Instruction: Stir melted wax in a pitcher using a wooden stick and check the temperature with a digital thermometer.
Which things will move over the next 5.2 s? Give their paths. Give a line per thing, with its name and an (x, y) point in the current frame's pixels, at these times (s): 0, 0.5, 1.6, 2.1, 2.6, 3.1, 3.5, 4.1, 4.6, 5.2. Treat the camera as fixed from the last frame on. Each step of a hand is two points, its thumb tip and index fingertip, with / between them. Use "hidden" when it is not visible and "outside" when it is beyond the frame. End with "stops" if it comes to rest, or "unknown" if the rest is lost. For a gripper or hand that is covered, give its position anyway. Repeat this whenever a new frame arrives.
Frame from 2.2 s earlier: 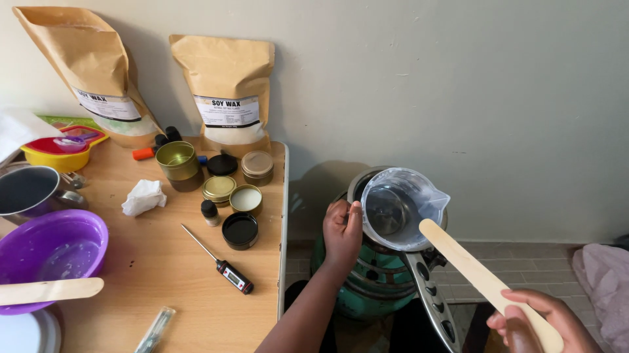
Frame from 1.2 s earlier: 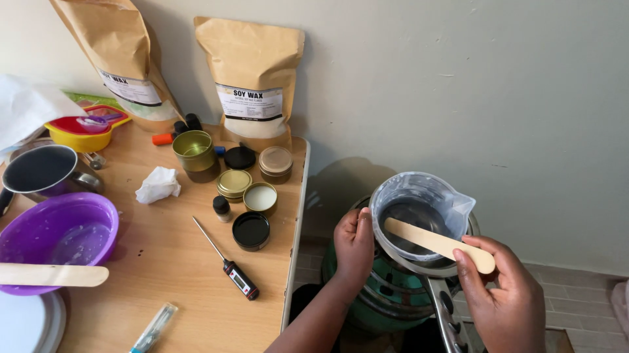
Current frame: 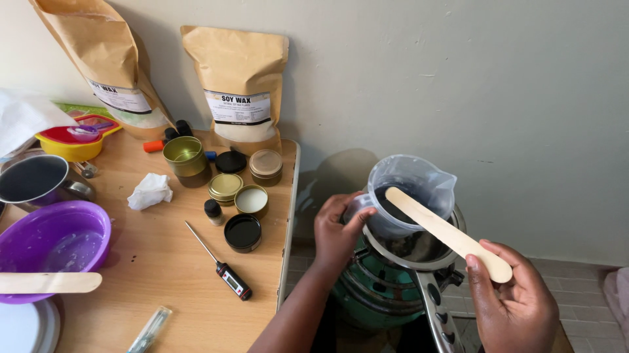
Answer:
clear plastic measuring pitcher: (407, 196) (416, 206) (495, 139) (508, 126) (488, 160) (414, 210) (414, 199) (418, 209) (415, 208) (418, 205)
flat wooden stirring stick: (448, 234) (473, 238) outside outside (626, 188) (527, 251) (486, 235) (449, 224) (437, 231) (436, 223)
left hand: (374, 210)/(363, 196) (376, 201)/(368, 193) (444, 105)/(431, 100) (462, 88)/(440, 85) (447, 146)/(429, 141) (378, 210)/(369, 205) (380, 211)/(371, 204) (376, 210)/(376, 201) (366, 208)/(372, 208) (373, 210)/(374, 196)
right hand: (471, 260)/(482, 245) (493, 261)/(502, 244) outside outside outside (557, 287)/(557, 270) (520, 267)/(523, 254) (471, 239)/(474, 233) (453, 239)/(454, 238) (451, 231)/(452, 231)

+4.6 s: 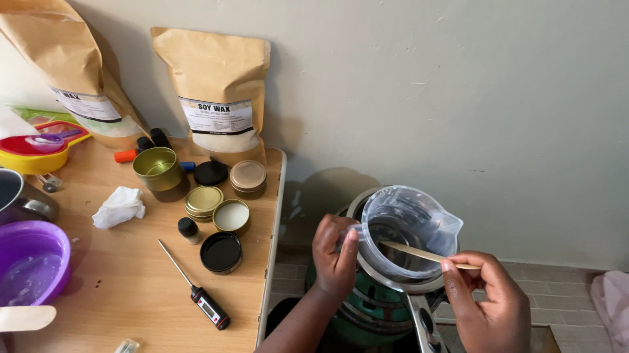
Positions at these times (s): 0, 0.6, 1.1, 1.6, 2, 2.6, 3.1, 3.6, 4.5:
flat wooden stirring stick: (430, 256) (429, 246) (426, 247) (421, 246) (427, 244) (419, 233) (422, 237) (424, 239) (407, 227)
left hand: (354, 232)/(361, 230) (362, 234)/(364, 215) (346, 227)/(360, 216) (349, 227)/(362, 215) (350, 229)/(365, 218) (350, 231)/(364, 217) (344, 231)/(360, 219) (355, 230)/(361, 232) (354, 226)/(361, 231)
right hand: (448, 265)/(449, 264) (446, 257)/(447, 256) (443, 258)/(445, 255) (437, 256)/(438, 255) (443, 256)/(446, 254) (448, 226)/(440, 225) (438, 235)/(430, 229) (445, 245)/(437, 234) (431, 244)/(418, 231)

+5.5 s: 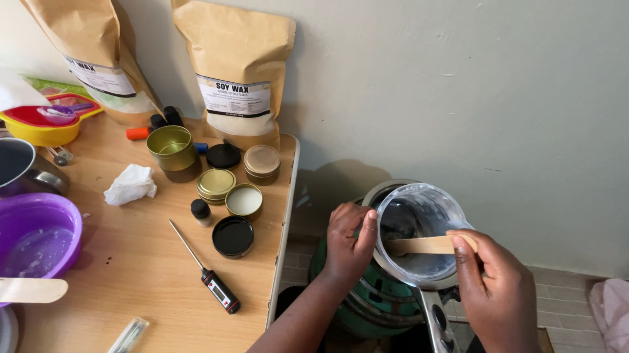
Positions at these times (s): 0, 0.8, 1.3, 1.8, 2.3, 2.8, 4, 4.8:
flat wooden stirring stick: (432, 245) (452, 234) (434, 248) (450, 232) (441, 249) (431, 231) (444, 235) (428, 235)
right hand: (461, 244)/(451, 236) (474, 242)/(468, 229) (467, 247)/(460, 238) (484, 247)/(474, 235) (468, 253)/(460, 244) (442, 251)/(436, 237) (464, 250)/(457, 228) (455, 267)/(435, 242)

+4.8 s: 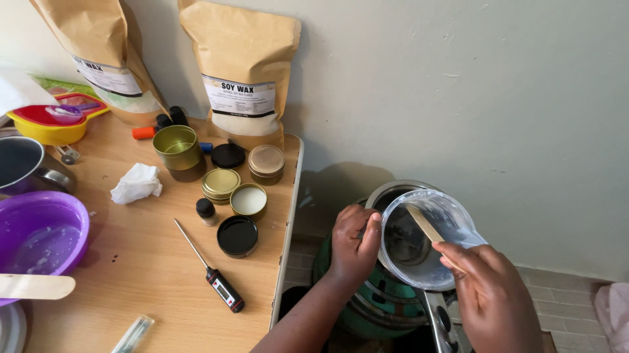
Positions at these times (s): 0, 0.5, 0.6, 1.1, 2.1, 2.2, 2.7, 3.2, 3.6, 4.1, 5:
clear plastic measuring pitcher: (428, 238) (426, 237) (424, 236) (425, 219) (431, 237) (431, 233) (430, 236) stops
flat wooden stirring stick: (432, 235) (431, 253) (434, 255) (443, 251) (428, 245) (434, 253) (448, 238) (432, 258) (440, 238) (447, 260) (432, 267)
left hand: (376, 216)/(380, 229) (374, 214)/(380, 226) (372, 213)/(380, 223) (383, 211)/(383, 214) (382, 213)/(368, 237) (382, 213)/(368, 236) stops
right hand: (459, 268)/(439, 243) (452, 258)/(440, 248) (456, 258)/(446, 249) (463, 256)/(453, 246) (446, 250)/(434, 239) (453, 255)/(440, 246) (461, 259)/(450, 239) (452, 259)/(441, 250) (454, 256)/(443, 236) (466, 262)/(456, 251) (449, 273)/(438, 260)

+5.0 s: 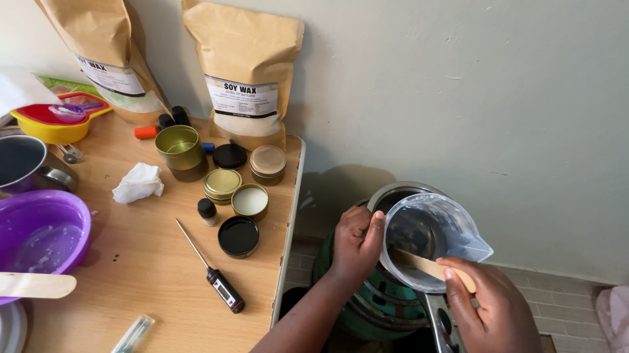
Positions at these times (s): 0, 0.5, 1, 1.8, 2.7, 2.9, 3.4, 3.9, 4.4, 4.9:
flat wooden stirring stick: (433, 269) (434, 240) (428, 271) (466, 261) (478, 266) (465, 260) (474, 265) (466, 260) (482, 269) (451, 251)
right hand: (450, 276)/(440, 262) (454, 271)/(437, 248) (446, 280)/(430, 267) (494, 295)/(480, 270) (512, 304)/(492, 279) (491, 291)/(475, 269) (506, 305)/(489, 274) (489, 289)/(478, 269) (518, 311)/(501, 281) (481, 283)/(465, 264)

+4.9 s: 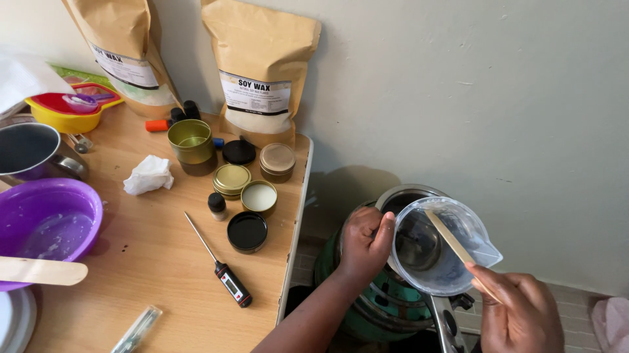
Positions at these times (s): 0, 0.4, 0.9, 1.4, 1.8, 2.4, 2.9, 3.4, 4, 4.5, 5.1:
flat wooden stirring stick: (461, 253) (481, 268) (462, 257) (452, 252) (474, 268) (448, 251) (454, 260) (452, 265) (469, 257) (480, 259) (464, 257)
right hand: (490, 286)/(475, 266) (518, 316)/(496, 287) (493, 301)/(475, 272) (481, 293)/(463, 268) (503, 327)/(488, 293) (478, 286)/(460, 263) (484, 299)/(470, 270) (475, 281)/(470, 266) (493, 274)/(487, 257) (506, 273)/(498, 259) (487, 270)/(480, 256)

